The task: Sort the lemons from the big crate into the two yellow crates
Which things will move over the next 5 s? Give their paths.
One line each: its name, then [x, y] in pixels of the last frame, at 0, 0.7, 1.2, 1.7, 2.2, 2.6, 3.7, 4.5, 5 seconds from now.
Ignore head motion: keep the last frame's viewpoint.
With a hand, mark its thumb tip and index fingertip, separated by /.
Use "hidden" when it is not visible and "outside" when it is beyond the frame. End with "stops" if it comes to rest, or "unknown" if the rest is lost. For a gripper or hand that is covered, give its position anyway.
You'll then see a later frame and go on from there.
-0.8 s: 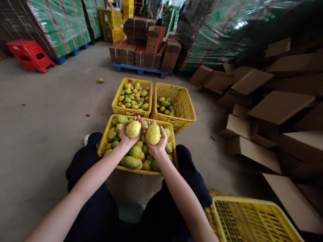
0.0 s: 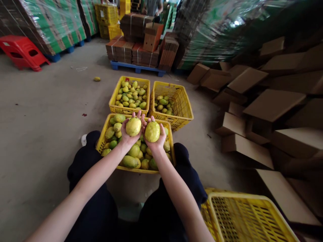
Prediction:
round yellow lemon: [133, 127] [132, 123] [136, 119] [138, 121] [134, 122] [129, 128] [113, 123] [113, 131] [144, 133]
round yellow lemon: [152, 132] [154, 129] [156, 125] [157, 123] [151, 128] [154, 131] [142, 129] hidden hidden
left hand: [131, 117]/[133, 113] [127, 118]/[133, 113] [133, 118]/[138, 113] [141, 127]/[134, 112] [128, 120]/[131, 109] [125, 120]/[132, 115] [107, 118]/[111, 113] [110, 126]/[114, 122] [144, 122]/[141, 121]
right hand: [158, 123]/[152, 116] [158, 127]/[154, 119] [161, 123]/[154, 121] [151, 128]/[165, 119] [155, 124]/[150, 118] [160, 122]/[153, 117] [146, 121]/[144, 119] [162, 124]/[167, 124] [189, 128]/[195, 129]

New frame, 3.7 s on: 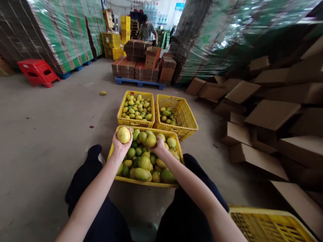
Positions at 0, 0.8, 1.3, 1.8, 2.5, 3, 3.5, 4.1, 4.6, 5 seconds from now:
round yellow lemon: [124, 135] [124, 144] [154, 145] hidden hidden hidden hidden hidden hidden hidden
long yellow-green lemon: [142, 175] [142, 175] [142, 175] [142, 175] [142, 175] [142, 175] [137, 176] [134, 146] [139, 141] [145, 140]
large ridged green-yellow lemon: hidden hidden hidden hidden hidden [163, 148] [161, 148] [162, 161] [159, 145] [161, 139]
left hand: [119, 131]/[122, 126] [121, 139]/[124, 135] [153, 135]/[151, 133] unknown
right hand: [155, 133]/[152, 131] [170, 135]/[175, 136] [198, 139]/[204, 141] [198, 139]/[205, 142] [158, 139]/[162, 138] [164, 138]/[161, 142] [162, 136]/[162, 142] [158, 156]/[161, 155] [150, 152]/[157, 139] [153, 145]/[160, 132]

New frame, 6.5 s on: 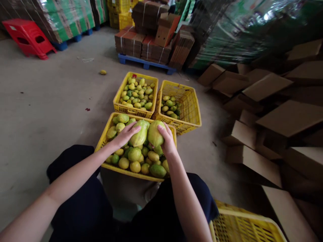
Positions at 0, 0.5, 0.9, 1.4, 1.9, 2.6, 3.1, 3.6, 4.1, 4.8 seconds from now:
long yellow-green lemon: [138, 133] [130, 123] [130, 124] [132, 124] [138, 131] [134, 127] [138, 127] [137, 126] [145, 125] [144, 129]
large ridged green-yellow lemon: [156, 133] [162, 124] [163, 132] [163, 130] [162, 130] [155, 123] [155, 124] [154, 124] [161, 125] [171, 140]
left hand: [141, 126]/[144, 125] [127, 112]/[137, 113] [127, 116]/[135, 114] [134, 118]/[135, 117] [137, 123]/[142, 112] [132, 120]/[140, 119] [133, 122]/[141, 120] [132, 120]/[141, 119] [149, 138]/[145, 111] [152, 136]/[152, 123]
right hand: [157, 124]/[155, 123] [170, 121]/[166, 118] [165, 123]/[158, 121] [172, 119]/[159, 120] [170, 120]/[159, 119] [158, 122]/[153, 119] [158, 118]/[152, 119] [154, 123]/[155, 119] [155, 129]/[165, 116] [162, 147]/[173, 128]

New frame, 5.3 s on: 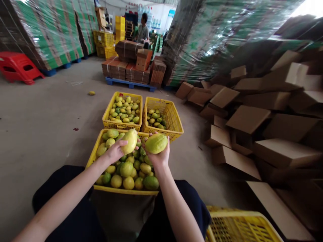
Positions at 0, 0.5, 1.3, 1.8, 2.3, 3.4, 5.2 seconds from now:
long yellow-green lemon: [129, 141] [122, 138] [123, 141] [125, 141] [122, 143] [126, 141] [122, 142]
large ridged green-yellow lemon: [156, 143] [149, 146] [140, 149] [142, 148] [135, 147] [143, 146] [136, 148]
left hand: [129, 143]/[136, 132] [123, 137]/[127, 127] [123, 145]/[132, 132] [127, 144]/[135, 128] [122, 140]/[130, 133] [133, 145]/[130, 134] [121, 131]/[126, 137]
right hand: [165, 133]/[156, 133] [159, 130]/[146, 137] [143, 136]/[139, 141] [147, 132]/[142, 139] [142, 134]/[135, 139] [137, 150]/[145, 139] [134, 138]/[134, 143]

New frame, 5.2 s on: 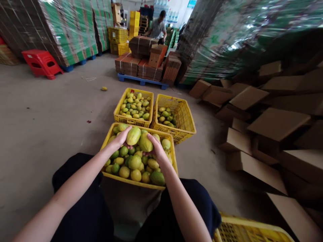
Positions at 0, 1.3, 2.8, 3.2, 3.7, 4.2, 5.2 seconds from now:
long yellow-green lemon: [133, 136] [130, 130] [133, 160] [133, 143] [132, 123] [132, 107] [132, 107]
large ridged green-yellow lemon: [146, 142] [160, 139] [174, 135] [169, 137] [137, 178] [178, 120] hidden
left hand: [132, 125]/[137, 131] [127, 118]/[138, 120] [147, 154]/[149, 151] [129, 126]/[130, 127] [124, 156]/[124, 152] [114, 153]/[122, 151] [133, 147]/[135, 143]
right hand: [146, 132]/[145, 137] [167, 129]/[154, 127] [178, 131]/[177, 125] [174, 131]/[172, 127] [133, 165]/[136, 162] [179, 129]/[176, 129] [154, 145]/[155, 139]

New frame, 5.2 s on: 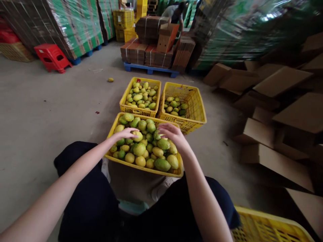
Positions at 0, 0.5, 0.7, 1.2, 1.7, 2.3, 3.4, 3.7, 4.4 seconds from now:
plump yellow lemon: hidden [154, 126] [168, 120] [178, 121] [170, 120] [165, 119] [165, 119] [158, 126] [157, 127]
green lemon: [135, 122] [135, 122] [135, 122] [135, 122] [146, 123] [148, 119] [149, 116] [146, 119] [139, 118]
left hand: [138, 136]/[140, 132] [133, 120]/[133, 122] [134, 136]/[135, 134] [128, 147]/[133, 138] [143, 128]/[149, 114] [147, 127]/[147, 107] [147, 125]/[148, 107] [148, 121]/[150, 110] [135, 112]/[141, 112]
right hand: [158, 133]/[159, 127] [147, 132]/[153, 121] [159, 121]/[166, 117] [178, 114]/[173, 118] [172, 111]/[163, 117] [156, 126]/[166, 113] [156, 123]/[164, 114] [157, 120]/[158, 119] [163, 118]/[155, 118]

